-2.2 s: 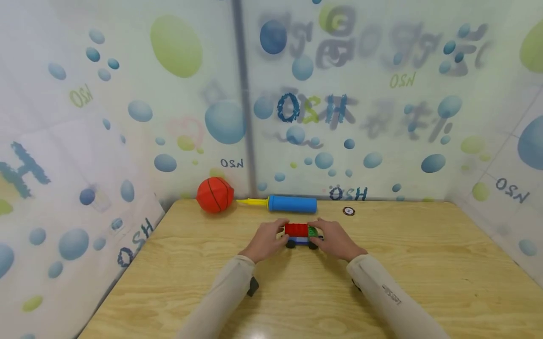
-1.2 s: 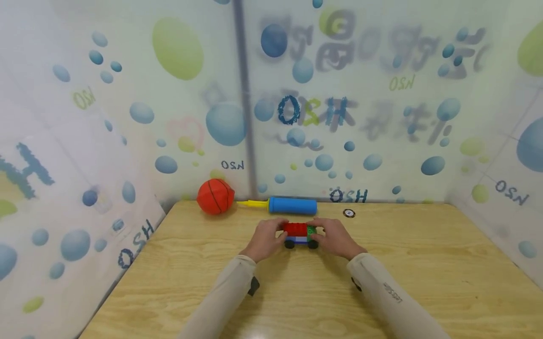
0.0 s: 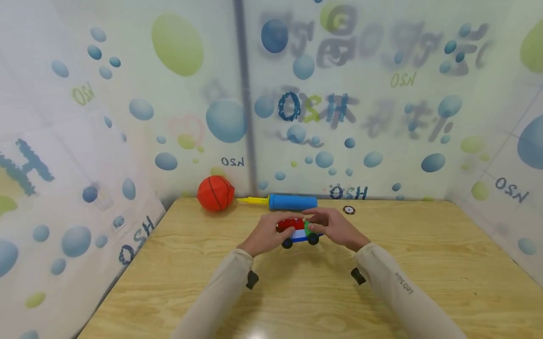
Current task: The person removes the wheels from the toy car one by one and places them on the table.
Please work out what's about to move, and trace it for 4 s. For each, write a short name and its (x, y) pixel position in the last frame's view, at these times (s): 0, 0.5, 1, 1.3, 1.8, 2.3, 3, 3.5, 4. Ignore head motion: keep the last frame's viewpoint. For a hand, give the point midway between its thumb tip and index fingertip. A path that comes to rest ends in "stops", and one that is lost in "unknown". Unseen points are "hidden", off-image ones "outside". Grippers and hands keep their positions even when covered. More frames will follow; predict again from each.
black toy wheel: (313, 239) (316, 237) (313, 236) (308, 227) (303, 221) stops

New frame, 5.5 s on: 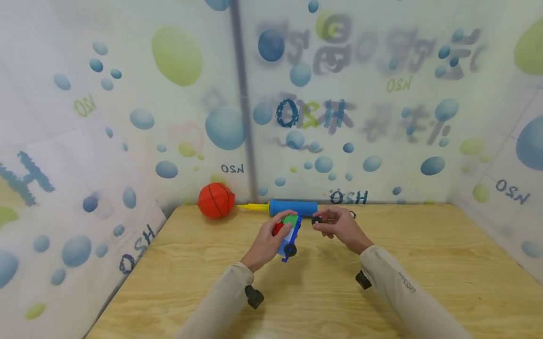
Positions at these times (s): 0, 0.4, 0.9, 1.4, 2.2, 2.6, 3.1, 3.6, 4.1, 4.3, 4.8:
black toy wheel: (316, 221) (318, 228) (316, 233) stops
right hand: (308, 221) (310, 230) (309, 235) (308, 235) (308, 231) (311, 229) (302, 230) (294, 237) (286, 240) stops

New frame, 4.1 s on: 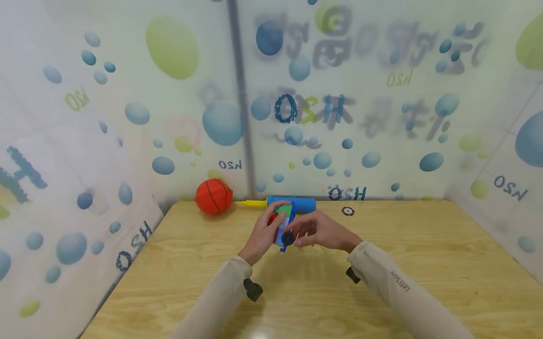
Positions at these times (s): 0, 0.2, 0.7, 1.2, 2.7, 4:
black toy wheel: (288, 238) (288, 239) (288, 239) (290, 238) (315, 231) (322, 230)
right hand: (284, 237) (283, 239) (281, 240) (282, 242) (308, 235) (316, 233)

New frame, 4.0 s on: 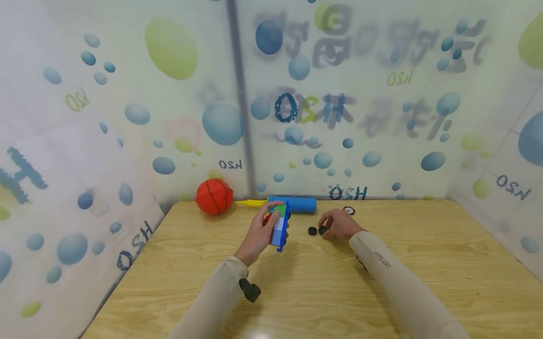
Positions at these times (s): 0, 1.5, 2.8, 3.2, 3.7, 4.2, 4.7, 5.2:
toy block car: (278, 225) (278, 225) (280, 222) (279, 219) (282, 219) (283, 216) (288, 219) (290, 226)
left hand: (276, 207) (274, 204) (273, 203) (272, 203) (273, 202) (274, 200) (276, 202) (290, 219)
right hand: (316, 233) (309, 224) (285, 229) (280, 230) (278, 226) (279, 221) (290, 212) (294, 215)

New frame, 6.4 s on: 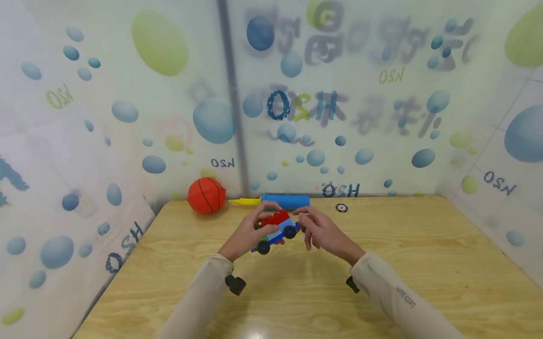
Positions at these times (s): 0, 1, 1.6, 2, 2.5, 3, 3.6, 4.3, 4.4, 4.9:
toy block car: (277, 229) (276, 230) (276, 237) (278, 240) (280, 242) (280, 239) (278, 242) stops
black toy wheel: (289, 232) (293, 225) (291, 228) (292, 230) (295, 232) (302, 229) (317, 224) (324, 222) (325, 223) (329, 232)
black toy wheel: (263, 247) (275, 248) (277, 257) (278, 258) (281, 260) (279, 256) (277, 261) (273, 260) stops
right hand: (290, 215) (283, 225) (282, 231) (282, 232) (283, 236) (291, 231) (308, 225) (316, 224) (317, 224) (322, 233)

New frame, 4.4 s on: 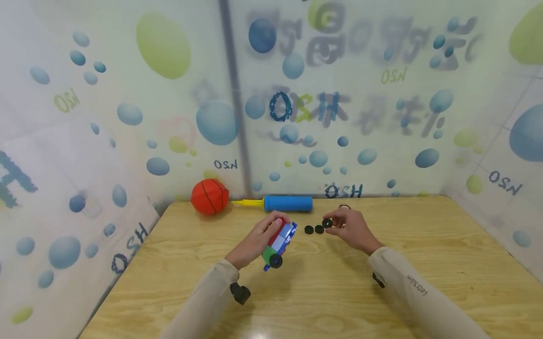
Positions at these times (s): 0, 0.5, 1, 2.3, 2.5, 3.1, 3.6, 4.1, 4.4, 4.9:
black toy wheel: (276, 261) (274, 260) (273, 260) (273, 263) (273, 262) (275, 259) (276, 255) (277, 253) (277, 251) (278, 248)
left hand: (281, 219) (281, 221) (279, 220) (279, 221) (279, 220) (279, 218) (277, 215) (277, 214) (275, 211) (274, 209)
right hand: (320, 224) (324, 234) (323, 229) (323, 230) (321, 228) (316, 222) (307, 223) (290, 235) (281, 243) (274, 249)

